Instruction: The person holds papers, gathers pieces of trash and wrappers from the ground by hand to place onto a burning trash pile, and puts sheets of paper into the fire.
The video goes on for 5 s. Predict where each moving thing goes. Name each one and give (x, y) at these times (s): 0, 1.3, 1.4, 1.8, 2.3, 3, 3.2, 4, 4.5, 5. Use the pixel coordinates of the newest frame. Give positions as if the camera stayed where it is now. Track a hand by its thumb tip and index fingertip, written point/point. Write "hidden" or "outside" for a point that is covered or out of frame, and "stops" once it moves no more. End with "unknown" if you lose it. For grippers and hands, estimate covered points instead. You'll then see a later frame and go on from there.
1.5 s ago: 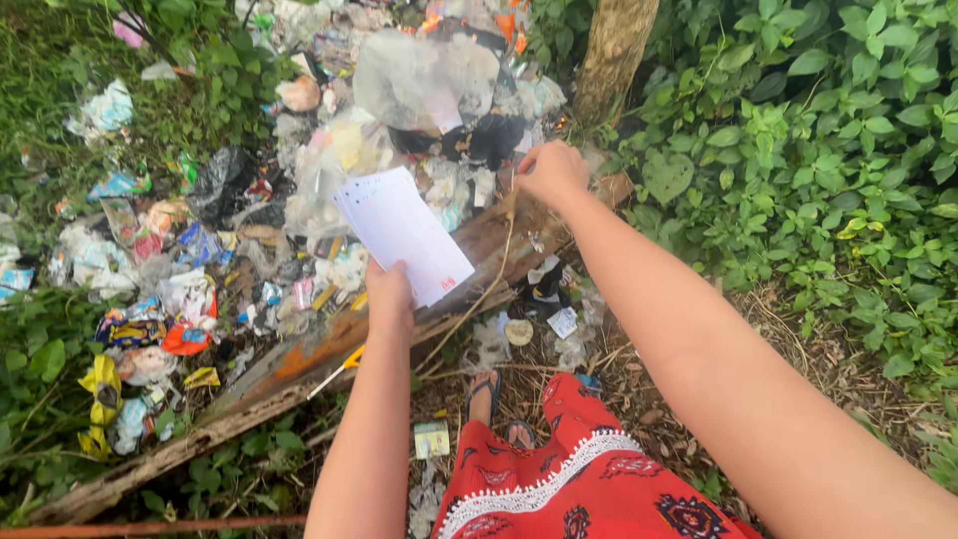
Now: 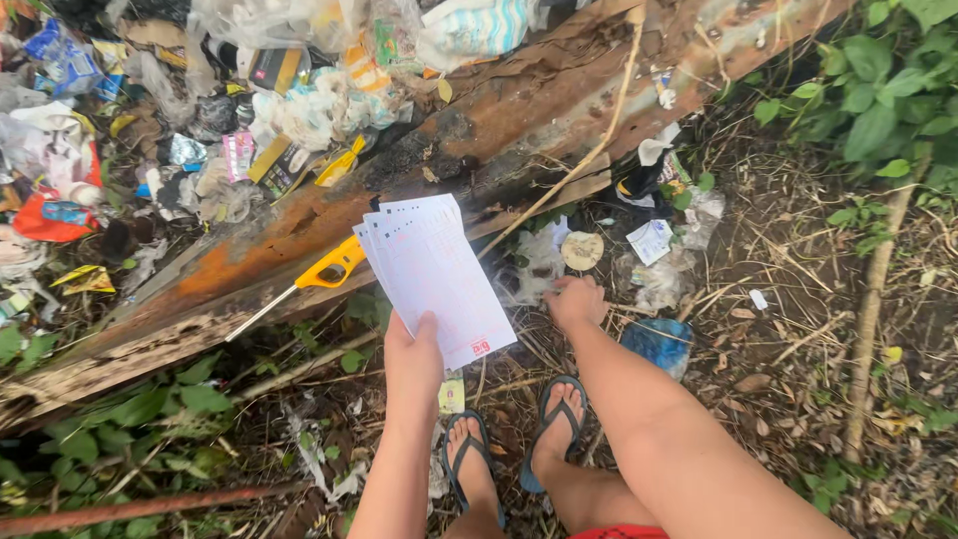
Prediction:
stack of white paper slips: (436, 280) (464, 231) (483, 220) (474, 190) (458, 166) (488, 183) (505, 171) (471, 94) (607, 215) outside
crumpled translucent plastic bag: (534, 265) (729, 337) (752, 339) outside hidden hidden hidden hidden hidden hidden
left hand: (427, 315)/(422, 293) (429, 289)/(429, 230) (443, 277)/(435, 204) (443, 254)/(440, 192) (436, 244)/(422, 175) (469, 270)/(461, 202) (490, 271)/(476, 183) (494, 242)/(478, 113) (608, 319)/(642, 202) outside
right hand: (548, 298)/(557, 287) (728, 284)/(739, 261) (739, 265)/(747, 243) outside outside (775, 120)/outside (878, 151)/(933, 15) unknown

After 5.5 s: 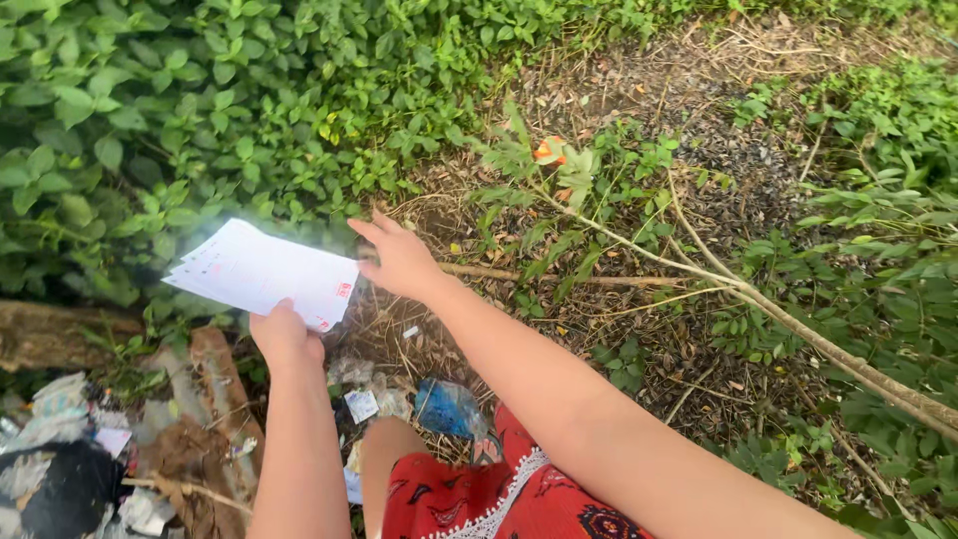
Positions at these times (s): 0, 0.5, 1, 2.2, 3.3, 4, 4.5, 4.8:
stack of white paper slips: (266, 274) (309, 196) (347, 166) (452, 31) (553, 48) (773, 111) (567, 259) (495, 272)
orange and yellow snack wrapper: (551, 153) (551, 153) (551, 153) (547, 136) (655, 90) (806, 250) (426, 354) (361, 292)
left hand: (292, 298)/(271, 276) (322, 225)/(310, 194) (351, 198)/(347, 176) (442, 54)/(446, 43) (538, 73)/(548, 56) (722, 127)/(768, 121) (548, 243)/(565, 264) (487, 255)/(493, 277)
right hand: (360, 268)/(349, 218) (398, 211)/(404, 170) (459, 194)/(474, 167) (527, 166)/(536, 159) (614, 145)/(646, 109) (653, 269)/(702, 277) (393, 300)/(390, 329) (353, 241)/(340, 264)

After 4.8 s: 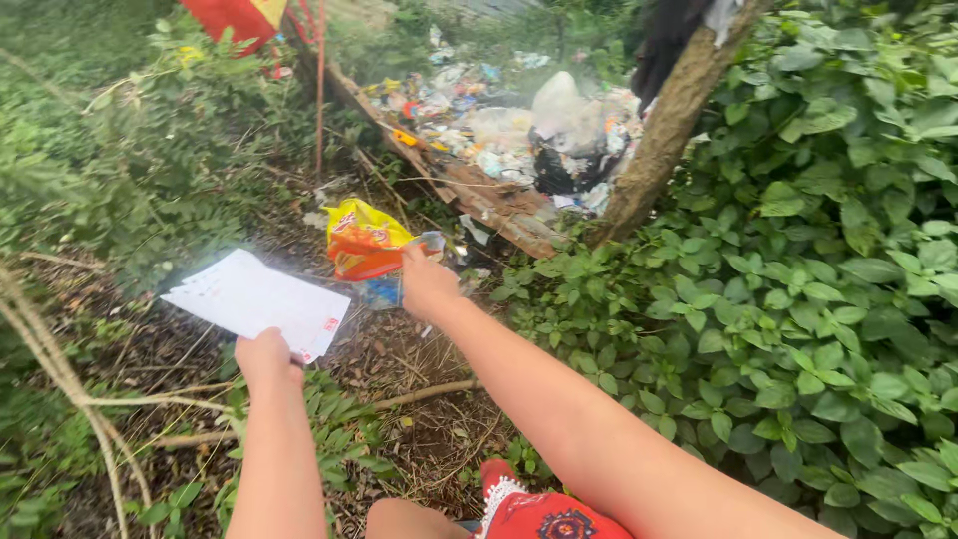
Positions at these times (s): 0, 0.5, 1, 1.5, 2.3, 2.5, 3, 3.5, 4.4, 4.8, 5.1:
stack of white paper slips: (259, 304) (335, 234) (368, 160) (424, 99) (495, 95) (490, 92) (442, 84) (412, 86) (379, 67) (376, 64) (385, 60)
orange and yellow snack wrapper: (371, 241) (424, 206) (454, 156) (527, 128) (615, 79) (622, 76) (645, 133) stops
left hand: (278, 328)/(266, 307) (348, 257)/(340, 240) (372, 180)/(368, 168) (420, 118)/(421, 107) (489, 101)/(488, 100) (484, 99)/(484, 101) (443, 96)/(440, 92) (414, 99)/(412, 92) (393, 91)/(391, 87) stops
right hand: (415, 291)/(408, 260) (463, 238)/(460, 220) (467, 164)/(469, 147) (515, 121)/(528, 116) (599, 54)/(614, 44) (588, 43)/(614, 29) (479, 45)/(481, 39) (441, 62)/(443, 63) (412, 76)/(417, 60) (410, 73)/(419, 58) (424, 63)/(429, 53)

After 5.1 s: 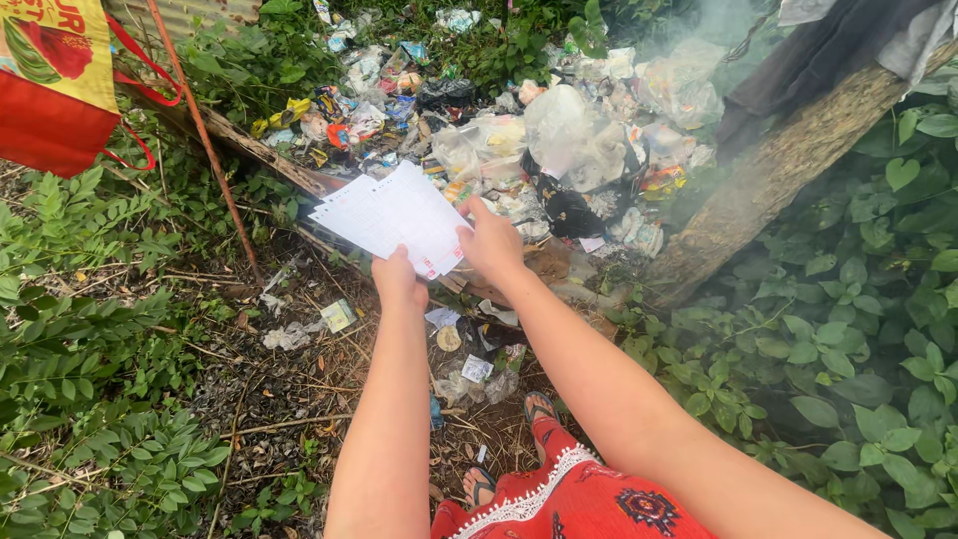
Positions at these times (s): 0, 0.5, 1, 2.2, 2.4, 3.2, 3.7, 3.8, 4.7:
stack of white paper slips: (392, 219) (412, 213) (435, 214) (534, 183) (541, 179) (559, 164) (563, 161) stops
single white paper slip: hidden (459, 190) (479, 186) (637, 147) (647, 134) (629, 134) (636, 135) (639, 134) (644, 132)
left hand: (404, 245)/(392, 228) (433, 230)/(423, 216) (452, 232)/(447, 222) (535, 196)/(536, 189) (542, 192)/(544, 185) (563, 178)/(562, 174) (566, 175)/(565, 171) stops
right hand: (459, 231)/(465, 214) (499, 214)/(505, 202) (520, 199)/(521, 195) (643, 175)/(652, 171) (652, 156)/(660, 155) (636, 144)/(639, 148) (646, 142)/(649, 146) (648, 141)/(651, 144) (655, 140)/(656, 144)

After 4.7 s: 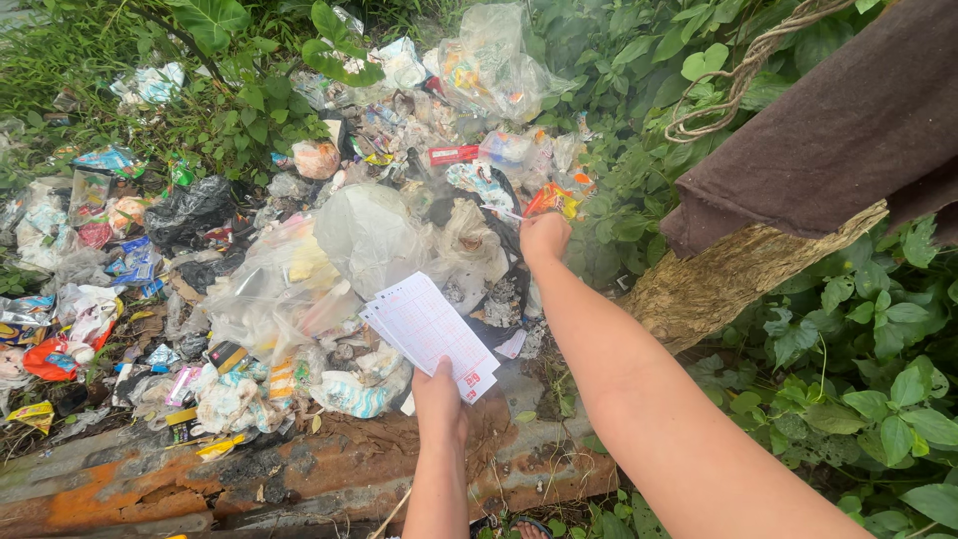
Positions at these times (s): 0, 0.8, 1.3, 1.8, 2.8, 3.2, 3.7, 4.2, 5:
stack of white paper slips: (430, 335) (426, 338) (424, 339) (418, 343) (409, 347) (408, 349) (407, 348) (406, 355) (377, 384)
single white paper slip: (506, 214) (511, 212) (510, 207) (508, 205) (508, 214) (508, 200) (496, 208) (499, 214) (450, 291)
left hand: (444, 359)/(442, 341) (441, 362)/(439, 344) (438, 363)/(435, 346) (435, 366)/(431, 347) (423, 371)/(423, 354) (424, 373)/(420, 355) (423, 371)/(421, 354) (421, 378)/(418, 358) (393, 410)/(390, 391)
right hand: (526, 220)/(529, 223) (532, 215)/(536, 216) (522, 213)/(528, 213) (522, 209)/(528, 210) (524, 223)/(530, 223) (520, 211)/(524, 212) (504, 220)/(512, 220) (513, 232)/(518, 235) (464, 309)/(468, 307)

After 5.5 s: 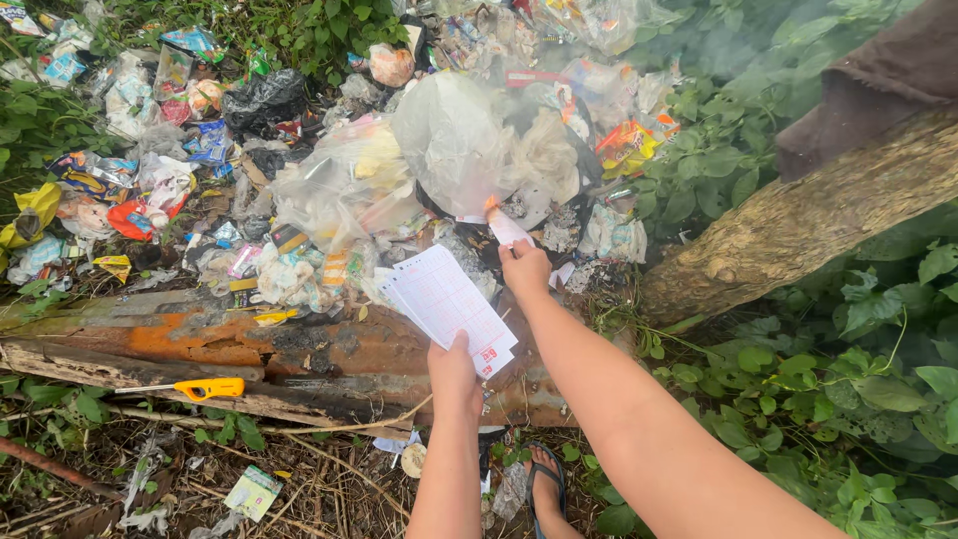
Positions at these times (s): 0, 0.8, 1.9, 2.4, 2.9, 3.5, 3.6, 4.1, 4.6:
stack of white paper slips: (446, 308) (428, 337) (419, 334) (412, 335) (410, 326) (366, 294) (359, 297) (364, 292) (375, 303)
single white paper slip: (507, 229) (502, 245) (500, 228) (499, 224) (496, 227) (481, 233) (481, 238) (485, 240) (491, 246)
left hand: (461, 332)/(457, 316) (444, 356)/(442, 343) (433, 351)/(435, 343) (426, 352)/(427, 343) (426, 344)/(427, 332) (385, 315)/(378, 299) (379, 316)/(372, 301) (384, 318)/(378, 301) (392, 326)/(388, 312)
right hand: (501, 251)/(512, 253) (488, 327)/(483, 327) (487, 266)/(493, 255) (486, 259)/(488, 249) (484, 262)/(486, 251) (465, 269)/(468, 256) (462, 269)/(464, 256) (457, 271)/(460, 258) (459, 281)/(460, 270)

